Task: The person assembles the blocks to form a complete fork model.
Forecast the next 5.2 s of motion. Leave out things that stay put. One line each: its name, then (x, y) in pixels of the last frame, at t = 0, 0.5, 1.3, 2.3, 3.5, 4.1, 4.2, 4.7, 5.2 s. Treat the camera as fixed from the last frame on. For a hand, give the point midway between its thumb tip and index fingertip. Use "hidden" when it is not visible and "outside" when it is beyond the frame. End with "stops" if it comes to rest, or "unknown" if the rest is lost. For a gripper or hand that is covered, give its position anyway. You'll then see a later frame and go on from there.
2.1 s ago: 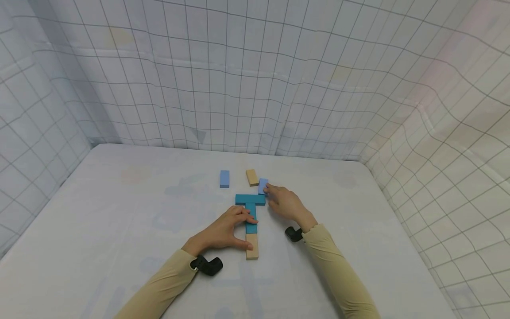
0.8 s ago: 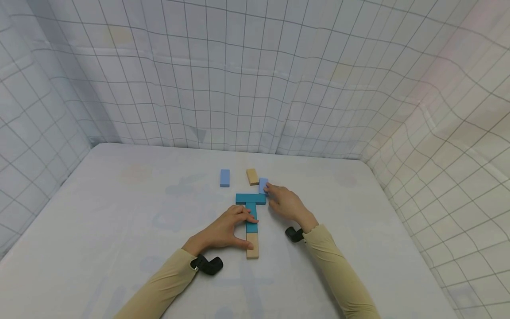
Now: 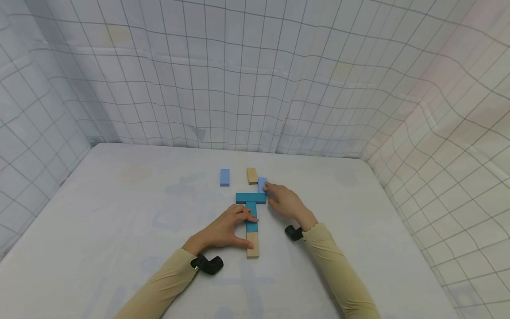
right hand: (259, 192) (258, 193) (259, 194) (250, 182) (246, 187) (247, 189) stops

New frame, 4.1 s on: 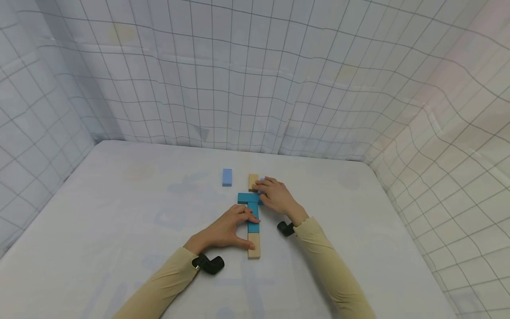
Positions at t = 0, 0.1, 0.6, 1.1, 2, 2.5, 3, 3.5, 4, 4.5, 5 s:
right hand: (249, 190) (249, 190) (248, 192) (249, 193) (248, 195) (247, 196) (248, 196) (247, 198) stops

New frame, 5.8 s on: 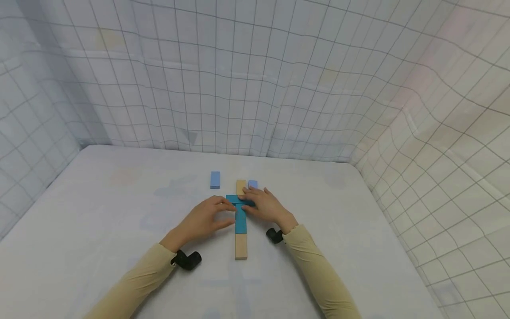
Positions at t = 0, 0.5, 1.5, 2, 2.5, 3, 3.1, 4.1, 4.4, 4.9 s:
light blue block: (215, 180) (215, 180) (224, 181) (227, 184) stops
left hand: (227, 217) (209, 191) (222, 195) (224, 198) (224, 199) unknown

